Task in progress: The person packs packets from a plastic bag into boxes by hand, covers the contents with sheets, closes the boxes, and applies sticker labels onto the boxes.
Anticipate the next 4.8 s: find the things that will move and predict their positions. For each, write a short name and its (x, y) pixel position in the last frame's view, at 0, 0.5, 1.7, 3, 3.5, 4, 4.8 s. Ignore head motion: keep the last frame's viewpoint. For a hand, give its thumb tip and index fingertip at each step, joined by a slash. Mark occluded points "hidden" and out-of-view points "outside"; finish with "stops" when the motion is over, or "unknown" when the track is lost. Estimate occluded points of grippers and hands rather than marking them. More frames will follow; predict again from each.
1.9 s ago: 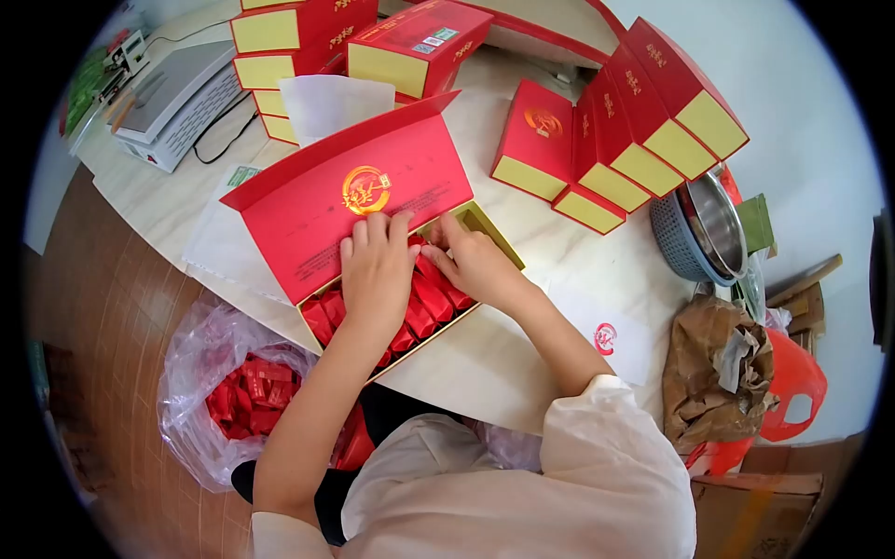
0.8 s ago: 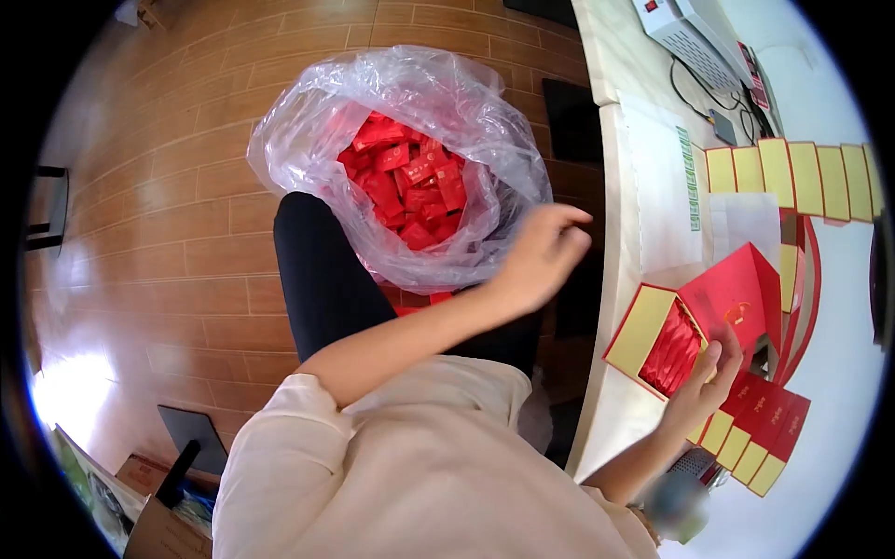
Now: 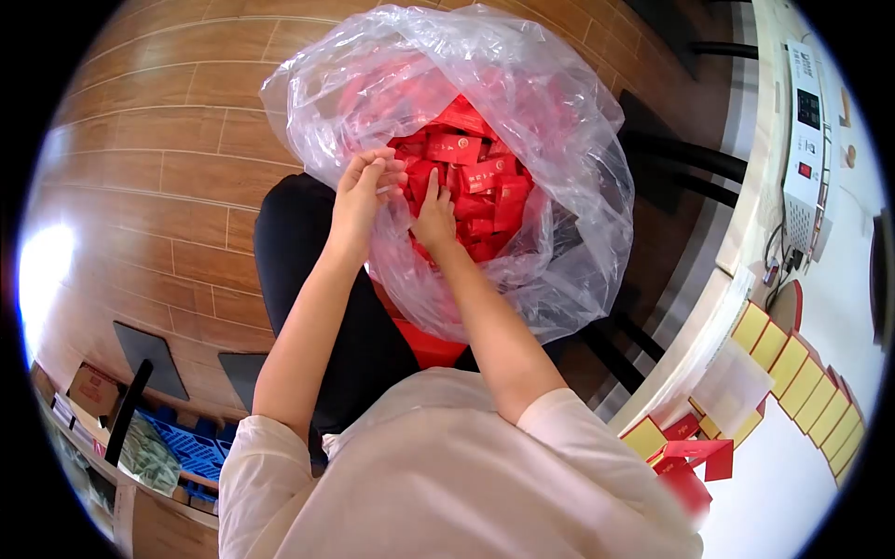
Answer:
bunch of red packets: hidden (448, 193) (427, 180) (433, 160) (443, 169) (507, 328) (636, 518)
left hand: (377, 158)/(390, 151) (432, 169)/(405, 151) (440, 167)/(405, 160) (454, 175)/(402, 144) (459, 165)/(408, 145) (536, 352)/(526, 285) (639, 526)/(672, 502)
right hand: (401, 217)/(439, 167) (465, 206)/(456, 212) (462, 138)/(484, 124) (472, 88)/(473, 93) (503, 158)/(489, 157) (548, 315)/(551, 291) (648, 530)/(665, 509)

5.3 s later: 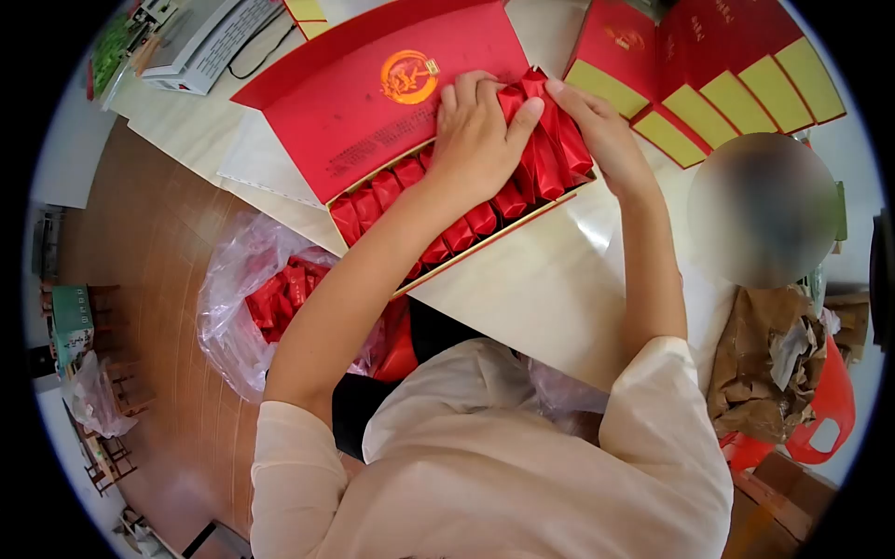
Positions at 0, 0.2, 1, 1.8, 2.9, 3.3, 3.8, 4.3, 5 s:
bunch of red packets: (543, 137) (539, 154) (520, 164) stops
small bunch of red packets: hidden hidden hidden hidden (262, 365) (264, 360) (262, 367) (205, 369) (583, 113)
left hand: (539, 108)/(496, 85) (521, 109)/(488, 102) (282, 241)/(287, 226) (267, 372)/(268, 363) (269, 349)/(277, 352) (267, 347)/(276, 348) (253, 357)/(260, 338) (207, 405)/(197, 343) (530, 145)/(542, 121)
right hand: (555, 79)/(536, 82) (537, 92)/(528, 97) (508, 125)/(517, 119) (315, 331)/(294, 316) (301, 291)/(305, 283) (257, 306)/(258, 303) (266, 337)/(260, 331) (210, 384)/(201, 338) (580, 85)/(608, 43)

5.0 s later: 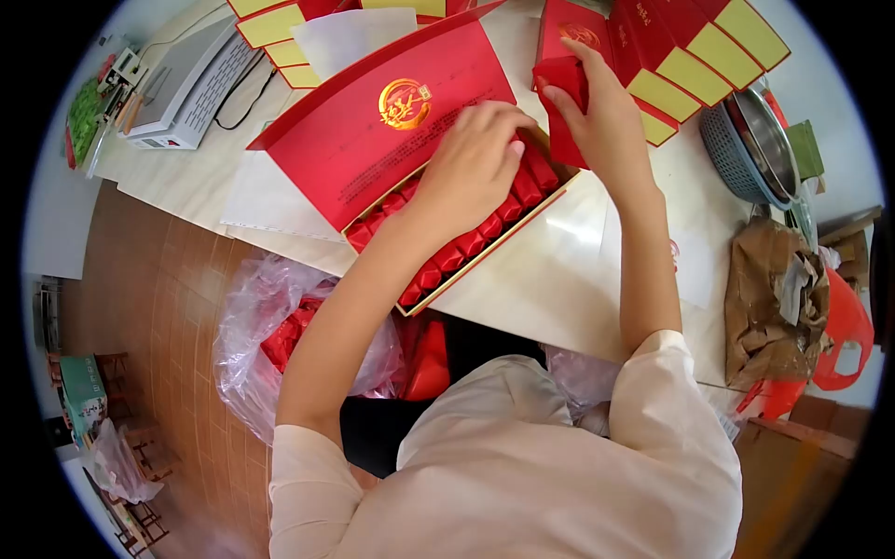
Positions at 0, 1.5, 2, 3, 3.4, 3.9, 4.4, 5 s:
small bunch of red packets: (564, 109) (548, 137) (528, 158) (517, 162) (517, 162) (517, 162) (517, 162) hidden
translucent cover sheet with red logo: (666, 254) (666, 254) (666, 254) (666, 254) (651, 242) (652, 242) (660, 243) (430, 251)
left hand: (521, 148)/(526, 125) (510, 142)/(506, 136) (481, 104)/(477, 103) (363, 412)/(388, 407) outside outside (361, 552)/(359, 540) (359, 255)/(347, 237)
right hand: (553, 89)/(569, 48) (526, 115)/(533, 110) (492, 108)/(514, 68) (657, 211)/(656, 202) (658, 215)/(660, 213) (664, 222)/(666, 218) (679, 215)/(679, 214) (505, 201)/(494, 183)

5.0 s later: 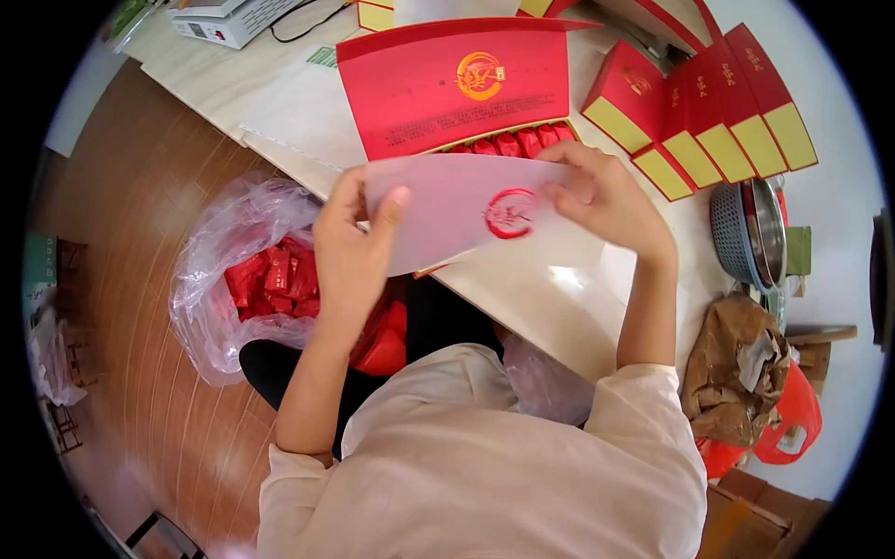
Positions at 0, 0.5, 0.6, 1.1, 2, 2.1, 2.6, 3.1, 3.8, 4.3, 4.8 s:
red and gold gift box: (482, 161) (482, 161) (482, 161) (493, 186) (491, 176) (483, 177) (454, 187) stops
translucent cover sheet with red logo: (473, 212) (504, 181) (503, 179) (498, 183) hidden hidden hidden hidden hidden hidden hidden
backing sheet with white QR stickers: (447, 8) (447, 8) (447, 8) (447, 8) (447, 8) (447, 8) (433, 11) (329, 168) (353, 227) (378, 231) (364, 137)
white QR code sticker: hidden hidden hidden hidden hidden hidden hidden (291, 115) (390, 146) (396, 162) (433, 112)
left hand: (405, 192)/(394, 172) (414, 182)/(393, 149) (413, 185)/(389, 148) (408, 182)/(352, 150) (488, 253)/(475, 171) (486, 258)/(473, 173) (450, 231)/(443, 172) (243, 142)/(305, 137) (328, 145)/(339, 151) (356, 132)/(375, 148) (275, 109)/(289, 113)
right hand: (556, 193)/(552, 173) (575, 131)/(578, 138) (572, 130)/(578, 137) (578, 119)/(578, 128) (597, 101)/(569, 109) (592, 97)/(571, 104) (489, 8)/outside (403, 214)/(385, 209) (373, 156)/(353, 122) (388, 150)/(376, 127) (434, 95)/(436, 82)

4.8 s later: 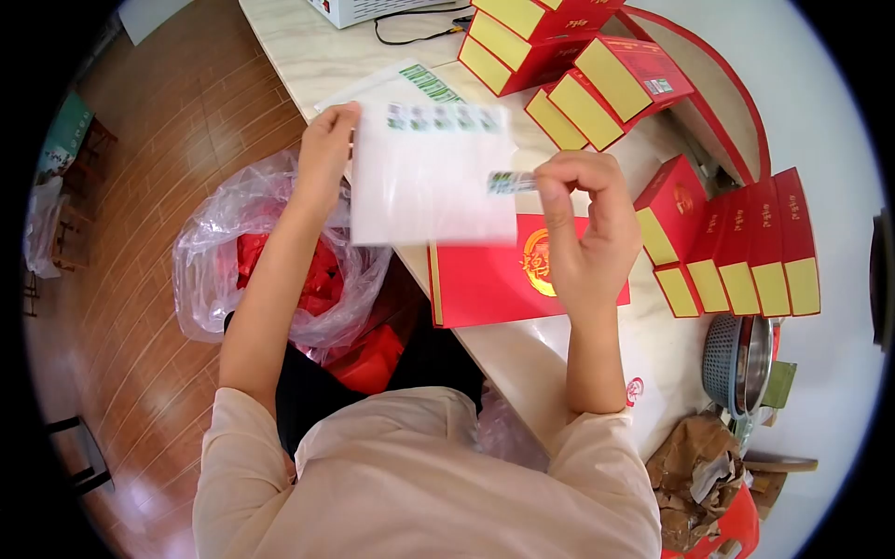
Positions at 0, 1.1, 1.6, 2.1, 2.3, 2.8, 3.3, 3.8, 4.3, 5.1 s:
red and gold gift box: (529, 268) (497, 235) (505, 243) (508, 246) (510, 249) (515, 259) (522, 269) (517, 289) (568, 270) (549, 276)
backing sheet with white QR stickers: (434, 173) (497, 192) stops
white QR code sticker: (512, 182) (465, 245) (461, 249) (459, 250) (459, 248) (465, 237) (468, 233) hidden hidden hidden
left hand: (366, 112)/(375, 121) (426, 221)/(436, 217) (427, 226)/(435, 219) (441, 226)/(443, 214) (446, 231)/(449, 212) (475, 223)/(478, 217) (436, 224)/(454, 218) (375, 204)/(436, 202) (374, 186)/(396, 179) (452, 172)/(463, 151)
right hand: (538, 184)/(547, 176) (473, 221)/(474, 197) (475, 219)/(476, 195) (471, 227)/(472, 196) (472, 219)/(474, 190) (518, 204)/(517, 184) (451, 345)/(483, 297) (482, 331)/(566, 317) (667, 278)/(654, 266) (477, 140)/(486, 126)

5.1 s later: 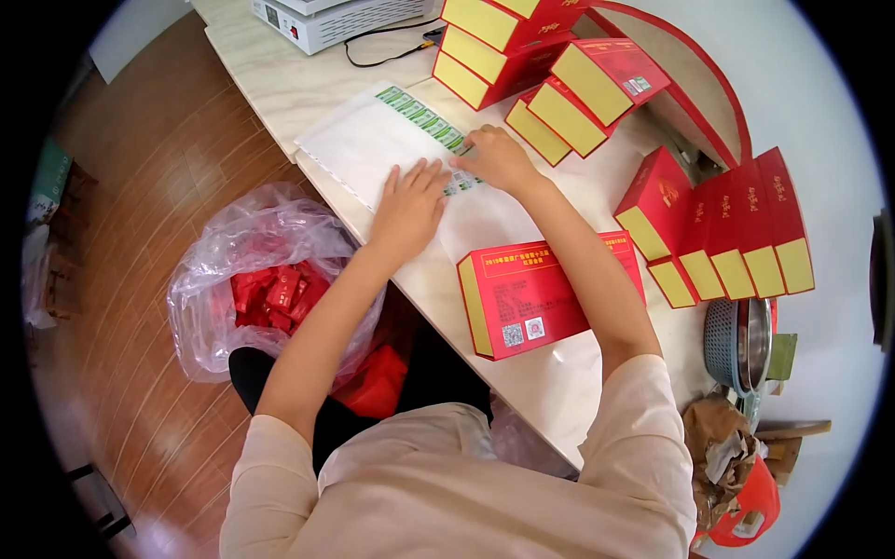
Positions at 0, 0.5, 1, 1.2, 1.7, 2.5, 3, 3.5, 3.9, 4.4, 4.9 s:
green label sticker: (461, 147) (458, 145) (461, 141) (514, 112) (504, 240) (568, 319) (563, 319) stops
right hand: (461, 160)/(468, 144) (458, 153)/(467, 149) (464, 142)/(468, 142) (514, 114)/(518, 117) (503, 268)/(505, 255) (562, 316)/(563, 311) (559, 317)/(559, 312) (553, 322)/(561, 312) (569, 329)/(590, 297) (629, 253)/(610, 267) (574, 358)/(597, 338)

